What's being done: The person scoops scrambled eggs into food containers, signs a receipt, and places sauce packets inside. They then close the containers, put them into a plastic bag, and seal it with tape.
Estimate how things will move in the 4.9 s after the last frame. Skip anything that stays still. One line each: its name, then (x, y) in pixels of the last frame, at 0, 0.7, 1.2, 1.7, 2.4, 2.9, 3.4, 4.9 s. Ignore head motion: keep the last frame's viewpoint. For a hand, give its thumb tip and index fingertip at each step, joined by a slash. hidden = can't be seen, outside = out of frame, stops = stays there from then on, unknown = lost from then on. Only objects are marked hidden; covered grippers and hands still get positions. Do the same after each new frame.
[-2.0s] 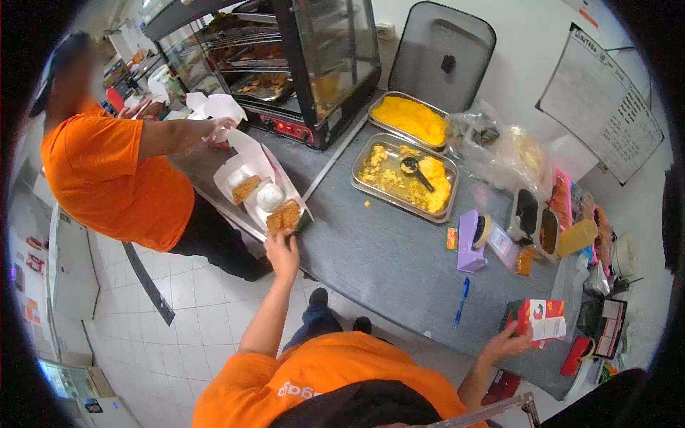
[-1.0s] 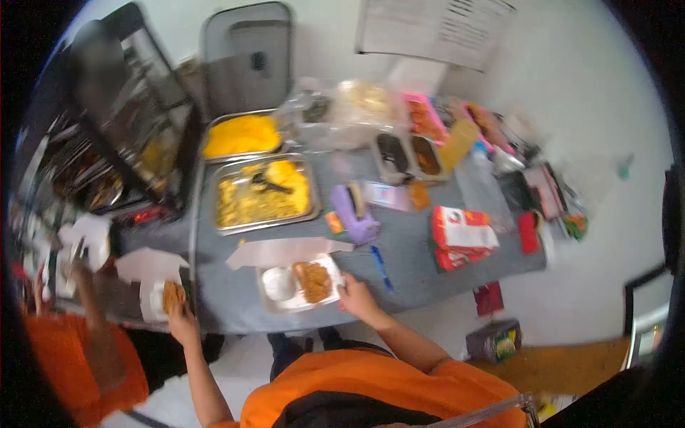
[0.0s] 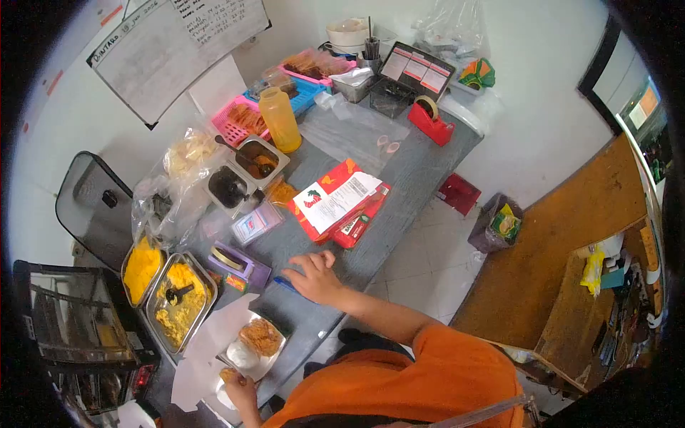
paper meal box with rice and chicken: (222, 385) (239, 367) stops
black serving scoop: (174, 294) (174, 294) (173, 297) (178, 299) (176, 284) (179, 312) (178, 336) (258, 355)
closed red meal box with receipt: (335, 199) (337, 185) stops
left hand: (247, 379)/(244, 382) (267, 358)/(262, 361) (156, 407)/(161, 402) (182, 349)/(163, 348) (183, 352)/(162, 350) (182, 351)/(161, 351) (181, 352)/(160, 350) (205, 395)/(206, 383)
right hand: (294, 279)/(287, 272) (306, 231)/(301, 226) (176, 305)/(177, 295) (172, 310)/(180, 304) (177, 302)/(181, 298) (179, 325)/(183, 322) (170, 339)/(173, 334) (263, 369)/(262, 363)

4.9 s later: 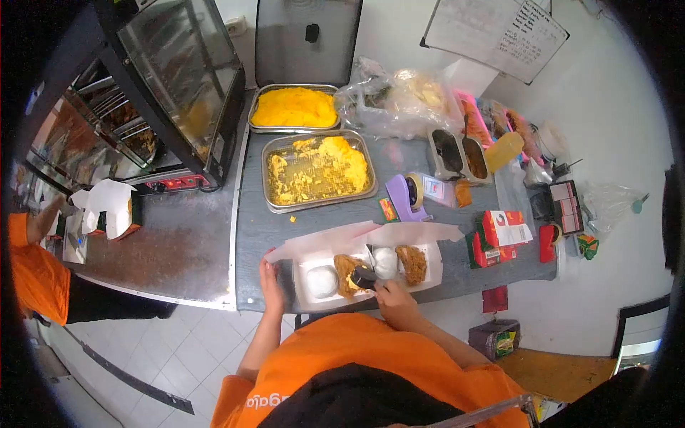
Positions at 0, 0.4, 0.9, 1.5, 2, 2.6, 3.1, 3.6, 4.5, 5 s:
black serving scoop: (365, 278) (363, 284) (354, 269) (409, 309) (450, 306) (350, 160) (369, 179) (361, 183) (315, 180) (321, 207)
left hand: (264, 266)/(267, 254) (256, 257)/(262, 246) (247, 250)/(245, 238) (504, 260)/(514, 224) (497, 256)/(502, 218) (339, 215)/(335, 191) (301, 217)/(271, 186) (285, 202)/(252, 163) unknown
right hand: (377, 295)/(377, 289) (382, 299)/(381, 289) (399, 279)/(392, 286) (512, 292)/(506, 297) (535, 288)/(530, 293) (405, 163)/(404, 163) (357, 188)/(359, 188) (349, 185)/(350, 185) (294, 180)/(297, 180) (302, 200)/(302, 196)

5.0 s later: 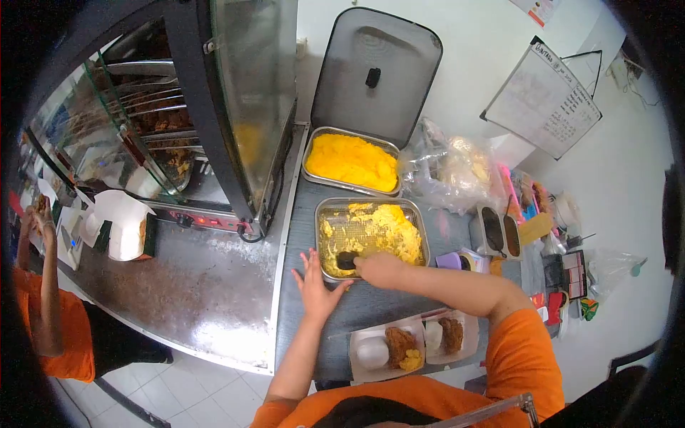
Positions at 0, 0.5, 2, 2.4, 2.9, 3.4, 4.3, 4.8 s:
black serving scoop: (347, 260) (335, 259) (442, 338) (384, 226) stops
green sauce packet: hidden hidden hidden hidden hidden hidden (472, 346) (468, 367)
left hand: (351, 284)/(313, 252) (350, 284)/(314, 252) (289, 336)/(288, 328) (270, 368)/(266, 361) (336, 411)/(330, 410) (364, 398)/(357, 396) (405, 355)/(393, 345) (395, 386)/(385, 379)
right hand: (367, 273)/(366, 268) (354, 269)/(355, 267) (462, 368)/(465, 358) (483, 228)/(478, 219) (421, 170)/(421, 163) (443, 171)/(443, 167) (476, 345)/(475, 334) (516, 293)/(520, 282)

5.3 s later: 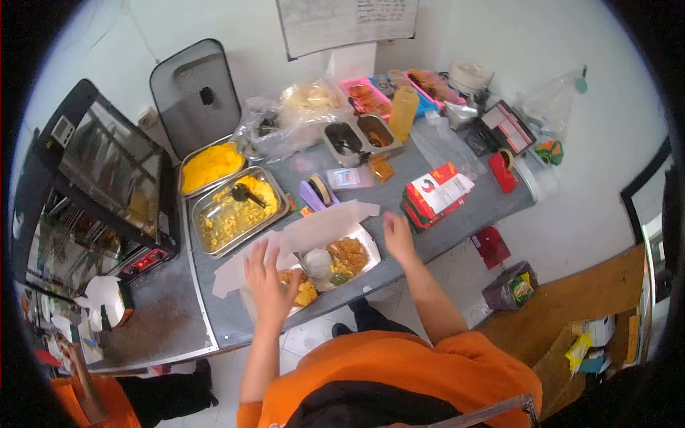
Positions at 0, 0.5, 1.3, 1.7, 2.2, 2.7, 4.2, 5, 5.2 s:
closed red meal box with receipt: (440, 189) (440, 189) (433, 196) (434, 194) (433, 197) stops
blue pen: hidden (407, 265) (461, 180) (465, 199) (474, 200) (468, 206) (474, 214) (451, 195) (452, 201)
left hand: (295, 271)/(278, 250) (415, 236)/(416, 212) (441, 215)/(411, 202) (446, 219)/(450, 208) (443, 218)/(449, 209) (441, 219)/(449, 210) (442, 220)/(446, 212) (432, 222)/(438, 212) (368, 277)/(372, 269)
right hand: (383, 223)/(385, 215) (417, 288)/(414, 280) (461, 188)/(454, 188) (456, 195)/(455, 193) (462, 195)/(461, 193) (461, 200)/(462, 197) (465, 207)/(466, 202) (456, 201)/(457, 200) (453, 200)/(453, 191)

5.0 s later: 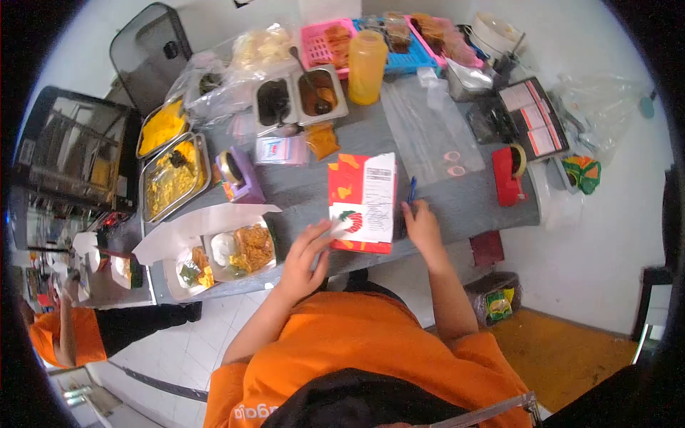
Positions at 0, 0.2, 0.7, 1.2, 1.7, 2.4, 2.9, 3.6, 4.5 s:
paper meal box with rice and chicken: (241, 247) (241, 247) (252, 254) (248, 262) (254, 257) stops
closed red meal box with receipt: (362, 202) (362, 201) (362, 201) (362, 201) (362, 201) (362, 201) (362, 201) (360, 188) (361, 184)
left hand: (324, 251)/(333, 241) (250, 286)/(253, 280) (220, 283)/(218, 275) (214, 273)/(203, 256) (214, 267)/(209, 254) (213, 268)/(211, 254) (192, 257)/(174, 242) (387, 212)/(333, 172) (391, 206)/(333, 170)
right hand: (411, 206)/(415, 205) (346, 236)/(351, 223) (286, 258)/(299, 233) (280, 257)/(264, 240) (282, 259)/(274, 237) (283, 265)/(278, 243) (452, 99)/(450, 94) (470, 50)/(472, 49) (474, 37)/(474, 39)

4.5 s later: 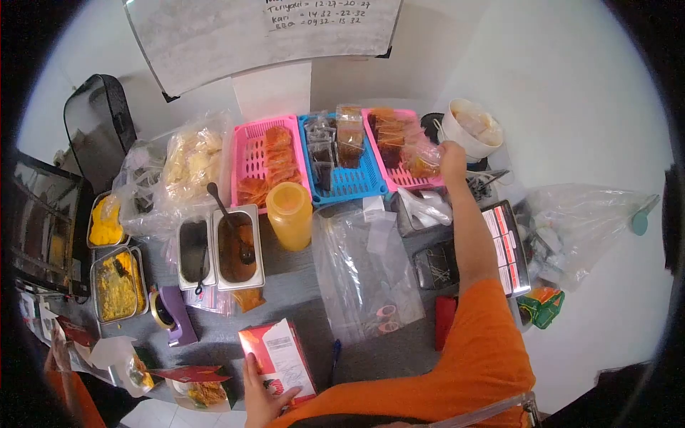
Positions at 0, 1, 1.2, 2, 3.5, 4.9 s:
closed red meal box with receipt: (277, 362) (271, 375) stops
orange sauce packet: (425, 160) (248, 401) (203, 426) (154, 425) (132, 375) (134, 378)
orange sauce packet: (427, 159) (276, 341) (230, 374) (206, 378) (271, 371) (208, 386)
left hand: (301, 393)/(247, 357) outside/(213, 419) outside outside/(149, 427) (118, 374)/(114, 371) (158, 399)/(141, 381)
right hand: (440, 152)/(439, 153) (216, 395)/(214, 387) (176, 418)/(173, 408) (165, 401)/(165, 397) (236, 423)/(240, 421) (206, 409)/(196, 402)

